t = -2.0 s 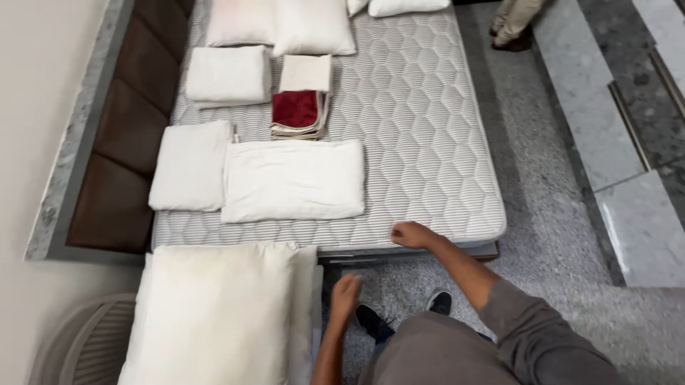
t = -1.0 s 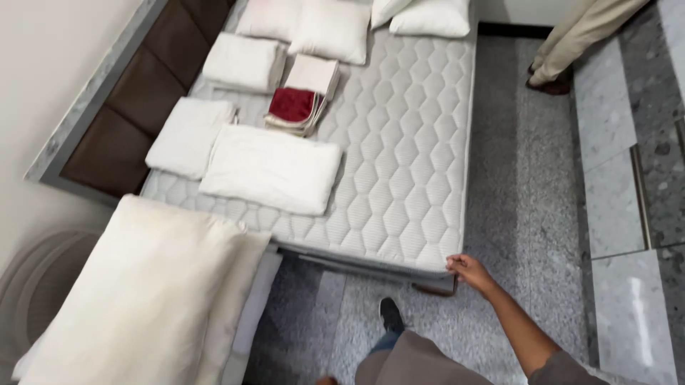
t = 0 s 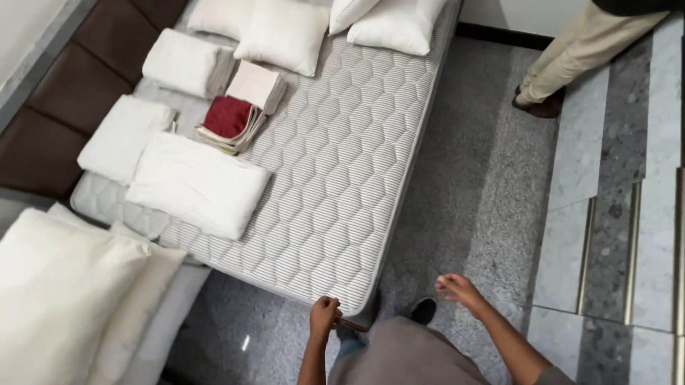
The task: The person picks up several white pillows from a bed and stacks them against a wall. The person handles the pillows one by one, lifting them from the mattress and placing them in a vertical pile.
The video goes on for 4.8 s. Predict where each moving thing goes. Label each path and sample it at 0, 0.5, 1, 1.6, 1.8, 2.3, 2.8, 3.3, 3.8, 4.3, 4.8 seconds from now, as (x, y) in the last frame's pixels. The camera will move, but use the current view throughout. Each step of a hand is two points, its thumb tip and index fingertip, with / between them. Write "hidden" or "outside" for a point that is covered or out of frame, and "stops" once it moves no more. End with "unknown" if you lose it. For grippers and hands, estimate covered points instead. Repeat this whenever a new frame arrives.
pink and white square cushion: (351, 12) (351, 12) (351, 12) (351, 12) (351, 12) (351, 12) outside outside outside outside outside
left hand: (337, 298)/(337, 304) (382, 301)/(373, 290) (400, 236)/(392, 232) (410, 131)/(400, 126) (436, 101)/(433, 104) (425, 96)/(425, 98) outside outside outside outside outside
right hand: (442, 277)/(438, 281) (509, 230)/(514, 211) (478, 150)/(475, 143) (508, 107)/(501, 102) (506, 62)/(499, 59) outside outside outside outside outside outside

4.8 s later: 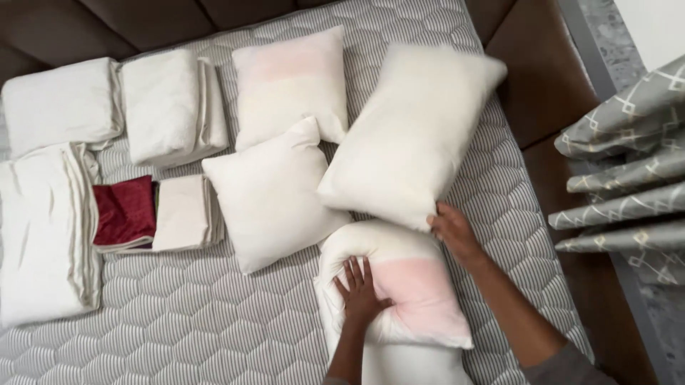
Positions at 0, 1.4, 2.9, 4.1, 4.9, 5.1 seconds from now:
large white rectangular pillow: (412, 137) (371, 260) (408, 249) outside outside outside
pink and white square cushion: (394, 287) (421, 373) (421, 373) hidden hidden hidden
left hand: (398, 300)/(361, 258) outside/(281, 366) outside outside outside outside
right hand: (430, 219)/(421, 212) outside (514, 261)/(505, 253) outside outside outside

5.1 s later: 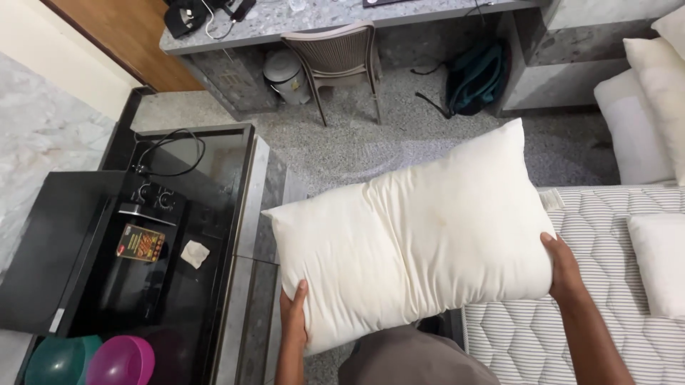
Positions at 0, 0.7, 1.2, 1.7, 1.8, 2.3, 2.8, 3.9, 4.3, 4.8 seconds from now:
large white rectangular pillow: (412, 241) (417, 149) (417, 94) (462, 43) (476, 36) (544, 14) outside outside outside outside
left hand: (304, 281)/(295, 272) (327, 170)/(321, 166) (337, 100)/(333, 99) (390, 51)/(384, 51) (401, 45)/(396, 46) (461, 11)/(460, 14) outside outside outside outside
right hand: (544, 234)/(532, 227) (524, 141)/(516, 149) (513, 98)/(511, 108) (565, 44)/(560, 56) (579, 34)/(573, 47) (641, 16)/(635, 45) (630, 11)/(631, 42) outside outside outside

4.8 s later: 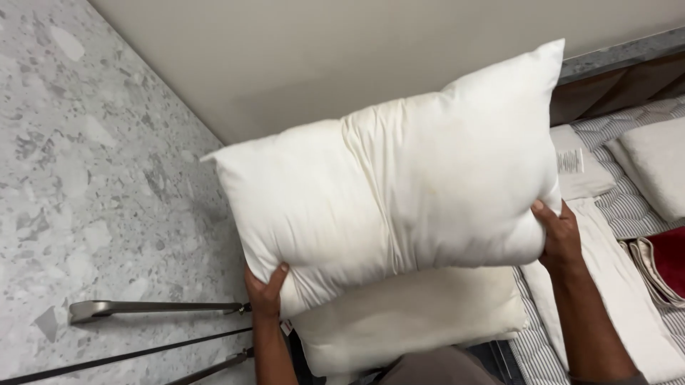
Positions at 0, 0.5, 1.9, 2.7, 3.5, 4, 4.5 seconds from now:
large white rectangular pillow: (398, 190) (374, 148) (442, 169) stops
left hand: (285, 250)/(275, 226) (282, 187)/(271, 173) (337, 193)/(322, 176) (377, 237)/(366, 214) (458, 356)/(470, 334) (637, 345)/(636, 327) outside
right hand: (537, 203)/(531, 186) (474, 131)/(473, 129) (459, 179)/(472, 169) (492, 298)/(502, 287) outside outside outside

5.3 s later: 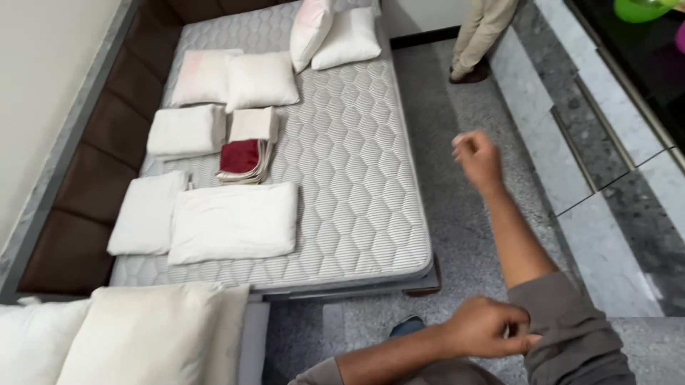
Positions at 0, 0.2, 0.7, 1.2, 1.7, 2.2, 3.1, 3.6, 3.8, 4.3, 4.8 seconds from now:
pink and white square cushion: (310, 30) (310, 30) (310, 30) (310, 30) (310, 30) (310, 30) (310, 30) (310, 30) (310, 30) (325, 27) (329, 35)
left hand: (533, 343)/(515, 341) (586, 337)/(568, 330) (472, 260)/(478, 253) (454, 223)/(453, 223) (445, 166)/(444, 168) (415, 148)/(411, 151) (390, 80)/(384, 86) (362, 44)/(365, 58) (335, 22)/(337, 40) (331, 25)/(321, 38) (356, 31)/(349, 36)
right hand: (459, 137)/(460, 140) (473, 144)/(477, 142) (532, 216)/(531, 215) (543, 213)/(548, 222) (514, 139)/(515, 143) (470, 103)/(468, 107) (442, 55)/(446, 60) (419, 33)/(420, 39) (406, 20)/(407, 28) outside/(355, 5) outside/(333, 15)

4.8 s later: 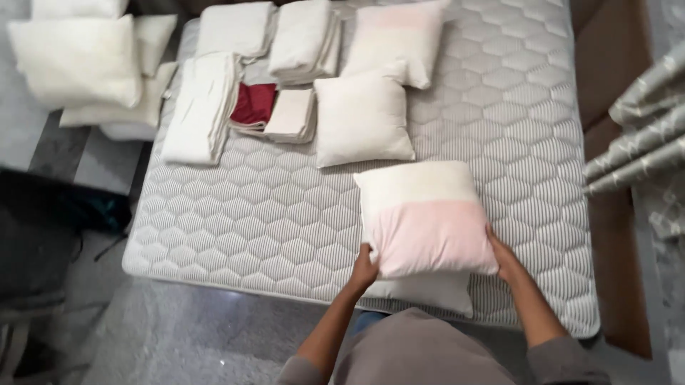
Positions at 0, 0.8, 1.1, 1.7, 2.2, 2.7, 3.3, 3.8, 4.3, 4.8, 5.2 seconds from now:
pink and white square cushion: (426, 218) (387, 240) (345, 259) (222, 319) (122, 380) (66, 369) (4, 331) outside outside outside outside
left hand: (377, 258)/(373, 245) (303, 281)/(323, 270) (297, 316)/(301, 302) outside/(202, 384) outside outside outside outside outside outside outside
right hand: (489, 225)/(477, 231) (431, 255)/(426, 248) (402, 271)/(396, 254) (272, 305)/(280, 283) (156, 356)/(172, 328) (87, 335)/(107, 315) (22, 314)/(41, 294) outside/(11, 287) outside/(4, 228) outside/(12, 181) outside/(10, 138)

